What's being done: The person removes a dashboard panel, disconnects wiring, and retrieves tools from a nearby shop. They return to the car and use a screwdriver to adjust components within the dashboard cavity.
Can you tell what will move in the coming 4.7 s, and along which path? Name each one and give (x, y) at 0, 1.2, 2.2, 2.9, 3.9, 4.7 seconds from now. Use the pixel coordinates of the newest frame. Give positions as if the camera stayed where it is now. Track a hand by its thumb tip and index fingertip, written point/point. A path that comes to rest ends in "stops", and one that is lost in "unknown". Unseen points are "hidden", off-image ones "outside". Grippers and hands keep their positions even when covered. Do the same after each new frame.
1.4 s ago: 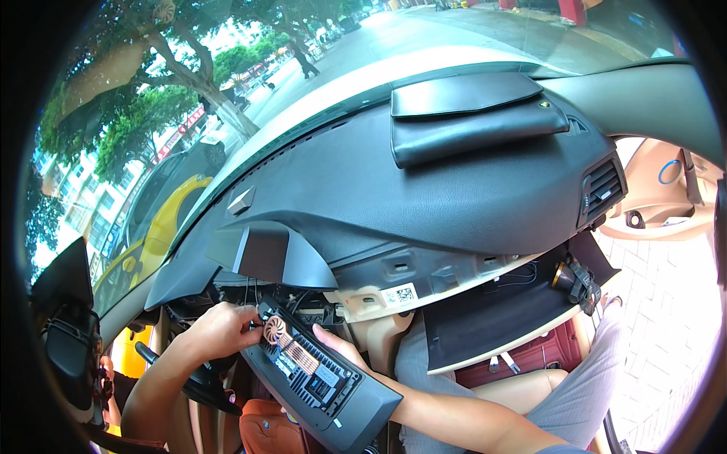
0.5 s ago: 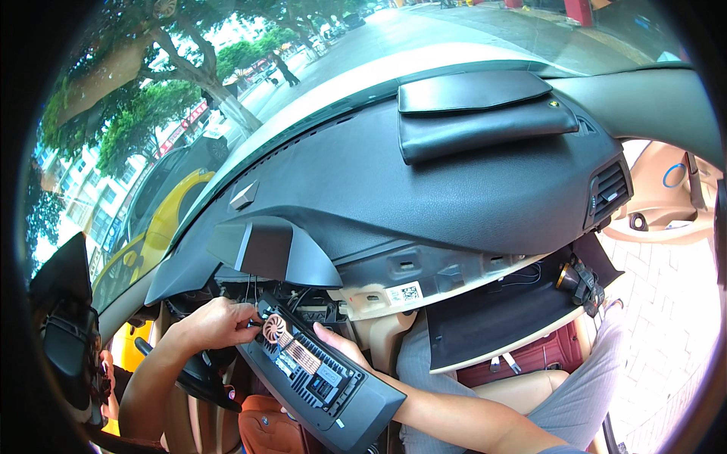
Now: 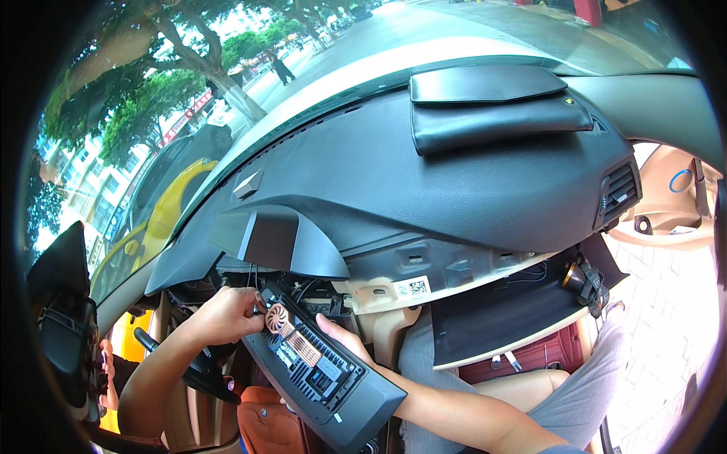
black display unit with copper fan: (321, 370) (331, 372) (338, 374) (333, 371) (329, 371) (339, 366)
left hand: (261, 325)/(256, 318) (238, 305)/(240, 309) (280, 316)/(276, 312) (275, 309)/(276, 308) (275, 306)/(274, 290) (270, 302)/(273, 292)
right hand: (319, 316)/(278, 334) (340, 326)/(296, 339) (338, 319)/(298, 339) (335, 311)/(292, 329) (326, 314)/(286, 336) (340, 309)/(295, 337)

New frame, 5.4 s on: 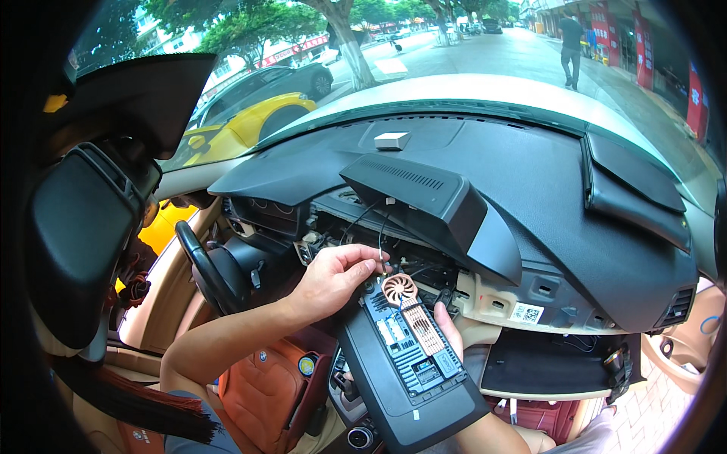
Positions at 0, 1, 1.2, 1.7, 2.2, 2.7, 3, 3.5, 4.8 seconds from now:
black display unit with copper fan: (409, 355) (416, 367) (415, 379) (411, 382) (414, 385) (415, 384) (414, 387) (414, 393) (306, 432)
bundle of cables with connectors: (375, 236) (376, 247) (372, 248) (367, 247) (374, 253) (374, 253) (367, 252) (359, 243) (359, 243)
left hand: (375, 263)/(386, 259) (371, 277)/(383, 271) (367, 274)/(378, 268) (368, 273)/(379, 262) (370, 280)/(387, 268) (370, 279)/(389, 268) (366, 285)/(376, 273) (351, 260)/(346, 248) (296, 440)/(305, 427)
right hand: (438, 303)/(378, 310) (459, 343)/(406, 347) (462, 352)/(412, 352) (468, 370)/(417, 371) (471, 374)/(424, 373) (471, 373)/(424, 372) unknown

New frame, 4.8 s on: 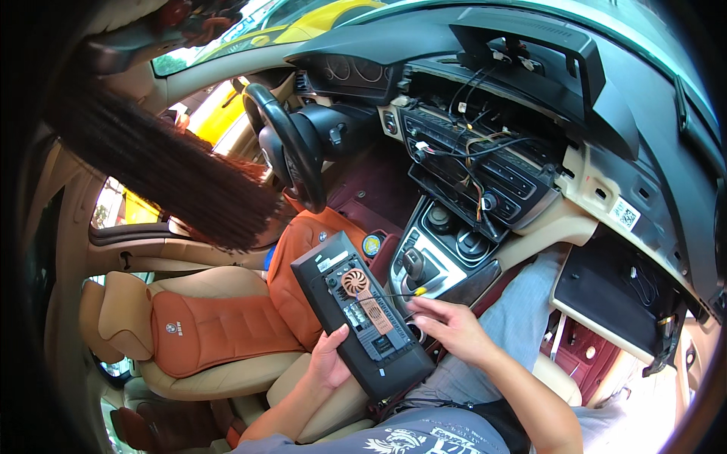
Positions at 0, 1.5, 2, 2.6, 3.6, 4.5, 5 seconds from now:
black display unit with copper fan: (361, 316) (317, 283) (315, 261) stops
black plastic display housing: (543, 68) (530, 53) (551, 59) (538, 61) (402, 281) (300, 270) (329, 305)
bundle of cables with connectors: (468, 95) (468, 95) (482, 77) (481, 59) (491, 61) (507, 41) (521, 33)
left hand: (345, 327)/(357, 313) (300, 270)/(292, 259) (487, 84)/(476, 61) (469, 62)/(474, 52) (347, 273)/(368, 238) (287, 270)/(301, 267) (301, 311)/(309, 307)
right hand: (417, 321)/(413, 299) (575, 90)/(589, 60) (602, 105)/(611, 94) (590, 100)/(590, 67) (466, 344)/(451, 275) (510, 47)/(508, 33) (522, 37)/(518, 27)

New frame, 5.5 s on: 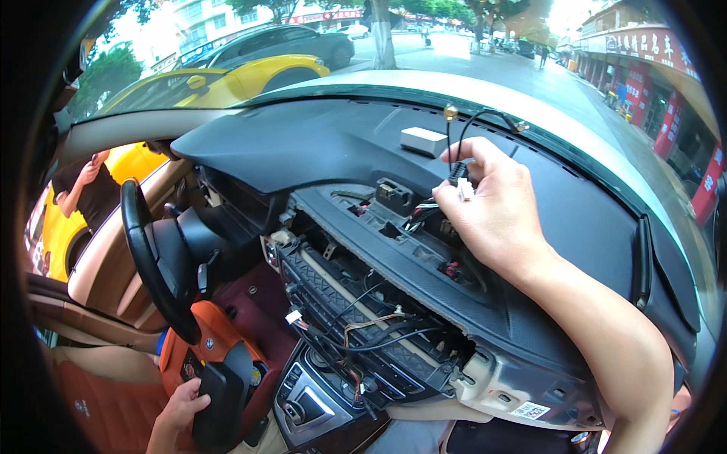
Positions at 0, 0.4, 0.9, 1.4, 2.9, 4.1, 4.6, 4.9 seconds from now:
black plastic display housing: (223, 397) (188, 403) (160, 384) hidden (187, 397) stops
bundle of cables with connectors: (454, 176) (464, 169) (468, 170) (457, 168) (464, 169) (467, 177) (467, 175) (458, 185)
left hand: (211, 400)/(217, 389) (176, 402)/(183, 387) (151, 369)/(150, 362) (230, 355)/(238, 354) (390, 235)/(398, 229) (381, 221)/(388, 209) (384, 216)/(388, 207) (337, 202)/(344, 202)
right hand: (448, 188)/(452, 166) (450, 176)/(453, 155) (456, 179)/(468, 150) (452, 176)/(457, 162) (460, 178)/(463, 162) (464, 192)/(464, 167) (463, 185)/(462, 164) (476, 172)/(473, 139)

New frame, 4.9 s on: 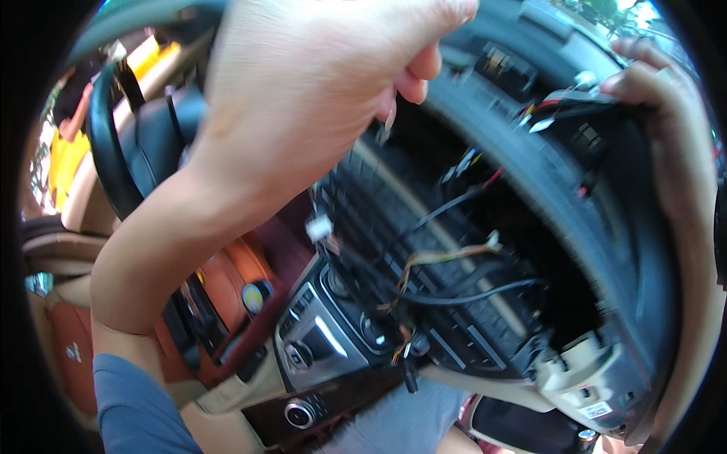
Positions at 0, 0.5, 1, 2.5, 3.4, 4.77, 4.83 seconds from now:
bundle of cables with connectors: (596, 93) (653, 81) (657, 82) (597, 91) (594, 76) (517, 60) (518, 60)
left hand: (457, 30)/(455, 44) (425, 239)/(430, 217) (451, 239)/(460, 212) (431, 200)/(462, 195) (480, 107)/(496, 97) (478, 119)/(487, 113) (479, 118)/(488, 114)
right hand: (622, 88)/(608, 52) (663, 70)/(650, 47) (658, 68)/(649, 43) (613, 84)/(607, 63) (599, 76)/(592, 57) (687, 195)/(681, 159) (685, 195)/(681, 161)

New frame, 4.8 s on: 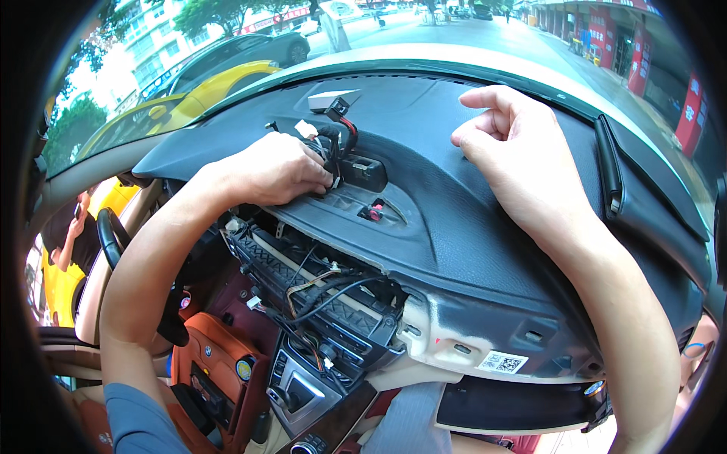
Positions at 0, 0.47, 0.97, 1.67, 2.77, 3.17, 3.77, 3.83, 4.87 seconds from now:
bundle of cables with connectors: (326, 138) (315, 122) (320, 122) (331, 113) (358, 144) (337, 169) (343, 183) stops
left hand: (316, 193)/(323, 186) (314, 163)/(305, 165) (338, 159)/(330, 150) (352, 128)/(334, 133) (361, 161)/(353, 136) (475, 241)/(437, 206) (326, 257)/(328, 237) (330, 255)/(332, 236) (338, 266)/(339, 237)
right hand: (473, 136)/(474, 109) (551, 225)/(539, 173) outside/(605, 449) (576, 445)/(579, 436) (521, 246)/(507, 200) (353, 175)/(340, 155) (350, 185)/(347, 180) (350, 186)/(348, 182) (345, 179)/(349, 175)

